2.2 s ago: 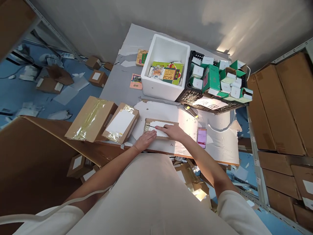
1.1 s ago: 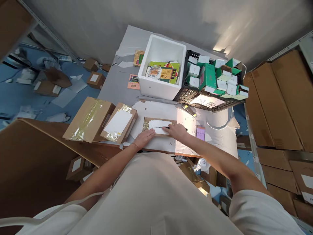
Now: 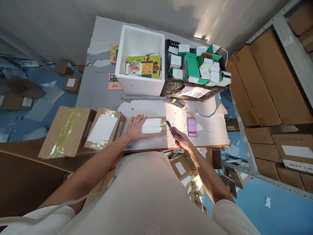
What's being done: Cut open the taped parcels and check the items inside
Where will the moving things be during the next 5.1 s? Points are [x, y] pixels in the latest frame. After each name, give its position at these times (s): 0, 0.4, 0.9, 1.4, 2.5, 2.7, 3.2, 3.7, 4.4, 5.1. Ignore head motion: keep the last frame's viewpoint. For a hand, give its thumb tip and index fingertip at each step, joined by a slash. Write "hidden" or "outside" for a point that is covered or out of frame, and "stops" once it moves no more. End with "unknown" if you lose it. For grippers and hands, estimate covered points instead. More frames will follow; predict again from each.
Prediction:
red and black utility knife: [173, 131] [171, 132] [180, 135] [166, 127] [173, 132] [173, 133] [168, 127] [168, 132] [175, 141] [173, 141]
left hand: [150, 137]/[146, 117] [150, 136]/[146, 117] [152, 134]/[145, 115] [145, 128]/[141, 118] [149, 133]/[148, 117] [151, 136]/[148, 118] [152, 135]/[148, 117] [152, 135]/[148, 117] [152, 135]/[147, 118] [146, 142]/[146, 131]
right hand: [174, 136]/[173, 127] [175, 139]/[171, 129] [178, 142]/[179, 132] [165, 128]/[166, 126] [173, 138]/[175, 128] [173, 139]/[174, 128] [172, 140]/[170, 127] [171, 141]/[170, 128] [178, 147]/[180, 135] [162, 125]/[164, 115]

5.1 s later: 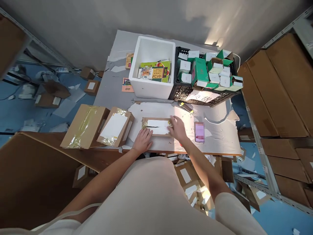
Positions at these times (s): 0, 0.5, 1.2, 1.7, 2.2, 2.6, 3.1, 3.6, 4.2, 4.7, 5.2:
small taped cardboard parcel: [157, 127] [158, 127] [158, 125] [159, 126] [158, 129] [159, 130] [159, 129] [156, 132] [155, 131] [154, 130] [150, 112]
green and white product box: hidden [154, 128] [154, 128] [154, 128] [154, 128] [154, 128] [154, 127] [152, 130] [151, 127] [149, 126] [145, 113]
left hand: [152, 142]/[153, 132] [151, 143]/[153, 132] [144, 136]/[148, 117] [148, 129]/[150, 127] [148, 138]/[142, 128] [150, 137]/[154, 132] [147, 143]/[149, 122] [146, 142]/[146, 120] [146, 142]/[145, 123] [141, 136]/[145, 129] [142, 120]/[146, 113]
right hand: [169, 127]/[171, 118] [162, 119]/[159, 118] [162, 136]/[160, 132] [167, 134]/[162, 131] [174, 131]/[174, 130] [175, 134]/[172, 134] [169, 130]/[167, 128] [167, 130]/[164, 126] [158, 130]/[162, 121] [156, 131]/[155, 121] [177, 127]/[183, 111]

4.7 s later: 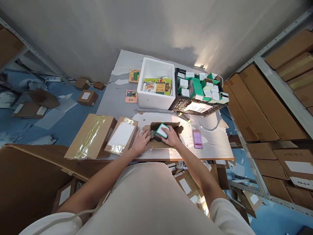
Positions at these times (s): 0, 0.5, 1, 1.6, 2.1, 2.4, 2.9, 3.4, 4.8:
small taped cardboard parcel: [161, 136] [158, 119] [164, 117] stops
green and white product box: [162, 132] [184, 118] [171, 135] [160, 140] [159, 140] [158, 141] [159, 142] [159, 141] [159, 146]
cream insulated bottle: hidden hidden hidden hidden hidden hidden hidden [159, 139] [166, 130]
left hand: [148, 143]/[151, 137] [149, 128]/[152, 122] [154, 146]/[152, 133] [155, 145]/[159, 133] [158, 148]/[156, 135] [155, 146]/[156, 133] [153, 146]/[162, 134] [153, 148]/[157, 140] [162, 149]/[156, 131]
right hand: [162, 138]/[161, 129] [187, 131]/[193, 118] [181, 143]/[188, 131] [163, 150]/[164, 136] [158, 147]/[160, 134] [160, 151]/[160, 150] [163, 147]/[160, 137] [162, 147]/[164, 140] [172, 125]/[171, 119]

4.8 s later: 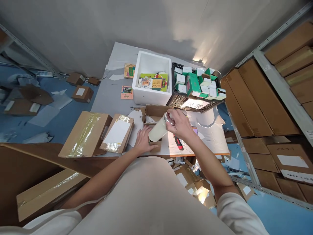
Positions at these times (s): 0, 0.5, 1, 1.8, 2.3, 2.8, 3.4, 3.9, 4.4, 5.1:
cream insulated bottle: [160, 128] [163, 117] [164, 116] [167, 115] [166, 116] [170, 120] [164, 134] [155, 139] hidden hidden
left hand: [158, 146]/[152, 129] [158, 140]/[155, 126] [153, 132]/[155, 127] [155, 133]/[158, 128] [159, 136]/[154, 124] [158, 142]/[152, 123] [155, 147]/[153, 131] [154, 146]/[152, 129] [150, 148]/[152, 135] [154, 145]/[153, 130]
right hand: [166, 123]/[165, 117] [176, 100]/[172, 96] [175, 102]/[172, 95] [181, 104]/[178, 95] [181, 107]/[179, 93] [178, 113]/[179, 104] [168, 138]/[170, 126] [154, 148]/[150, 137] [165, 144]/[160, 137] [157, 136]/[154, 131]

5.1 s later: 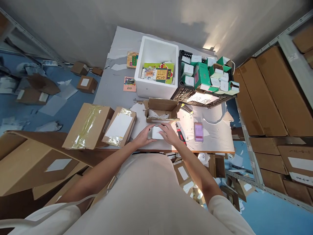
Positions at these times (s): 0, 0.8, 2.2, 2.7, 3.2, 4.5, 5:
small taped cardboard parcel: [162, 110] [162, 110] [165, 106] [164, 116] [169, 119] outside hidden
green and white product box: [157, 133] [155, 134] [210, 70] stops
left hand: [156, 141]/[155, 125] [154, 140]/[157, 132] [152, 125]/[146, 117] [148, 128]/[144, 120] [153, 134]/[148, 121] [199, 194]/[209, 183] [184, 158]/[183, 150]
right hand: [160, 132]/[157, 127] [157, 141]/[155, 132] [194, 108]/[194, 105] [173, 129]/[173, 124] [170, 143]/[177, 137] [203, 226]/[214, 228] [193, 178]/[192, 171]

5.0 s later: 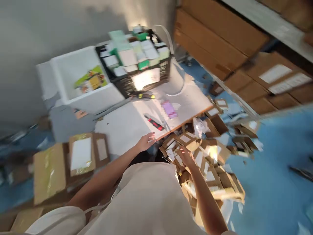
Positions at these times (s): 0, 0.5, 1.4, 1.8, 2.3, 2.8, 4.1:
taped cardboard parcel with white labels: [87, 154] [87, 154] [126, 130] [127, 132] stops
right hand: [180, 151]/[178, 146] [92, 133]/[94, 128] [133, 129]/[138, 124] [137, 133]/[138, 122] [129, 124]/[134, 128] [140, 129]/[139, 124] [137, 128]/[135, 127]

